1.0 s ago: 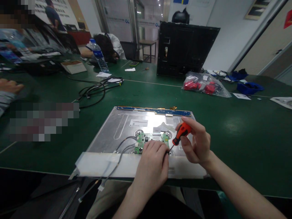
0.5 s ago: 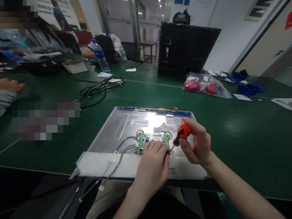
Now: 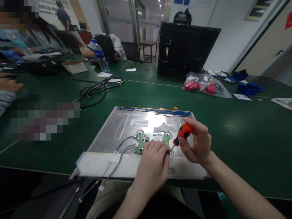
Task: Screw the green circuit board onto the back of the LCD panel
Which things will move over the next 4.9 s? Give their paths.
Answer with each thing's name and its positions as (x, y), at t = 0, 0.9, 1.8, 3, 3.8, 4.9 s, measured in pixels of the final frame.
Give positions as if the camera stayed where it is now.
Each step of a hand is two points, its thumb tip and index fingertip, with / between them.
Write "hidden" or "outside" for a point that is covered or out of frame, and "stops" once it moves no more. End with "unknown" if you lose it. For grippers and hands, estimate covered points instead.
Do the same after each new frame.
right hand: (180, 139)/(184, 119) (178, 139)/(185, 122) (179, 139)/(186, 123) (184, 144)/(185, 123) (183, 141)/(184, 121) (182, 144)/(184, 123)

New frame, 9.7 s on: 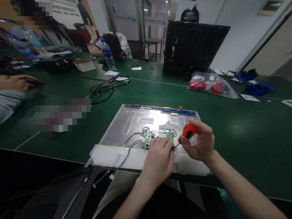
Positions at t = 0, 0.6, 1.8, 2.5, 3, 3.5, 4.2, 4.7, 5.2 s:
right hand: (182, 136)/(190, 120) (184, 141)/(189, 122) (184, 140)/(188, 122) (185, 136)/(188, 120) (185, 137)/(187, 120) (184, 136)/(190, 119) (186, 140)/(186, 122) (187, 139)/(186, 120) (184, 138)/(188, 120)

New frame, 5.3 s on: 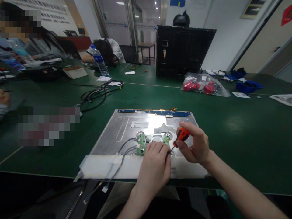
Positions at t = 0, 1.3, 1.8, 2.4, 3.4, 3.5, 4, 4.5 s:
right hand: (180, 142)/(179, 122) (181, 141)/(180, 123) (180, 142)/(181, 124) (180, 141)/(181, 124) (178, 140)/(178, 122) (180, 143)/(178, 121) (177, 140)/(179, 121) (178, 136)/(184, 119)

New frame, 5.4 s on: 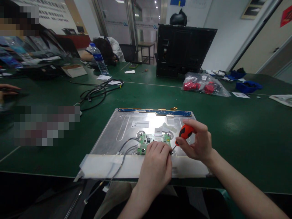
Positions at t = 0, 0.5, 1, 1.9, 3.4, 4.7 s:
right hand: (178, 138)/(181, 121) (181, 137)/(181, 119) (177, 139)/(181, 123) (184, 139)/(179, 120) (183, 138)/(178, 119) (174, 140)/(181, 124)

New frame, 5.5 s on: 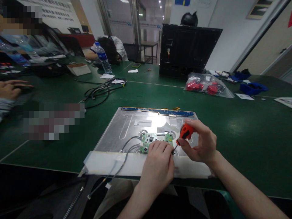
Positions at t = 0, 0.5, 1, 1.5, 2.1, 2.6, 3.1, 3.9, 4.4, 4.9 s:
right hand: (181, 139)/(186, 121) (177, 140)/(185, 124) (182, 139)/(192, 124) (175, 140)/(190, 127) (184, 139)/(191, 123) (179, 137)/(182, 122) (176, 140)/(184, 124) (176, 140)/(186, 126) (182, 140)/(187, 125) (182, 137)/(186, 118)

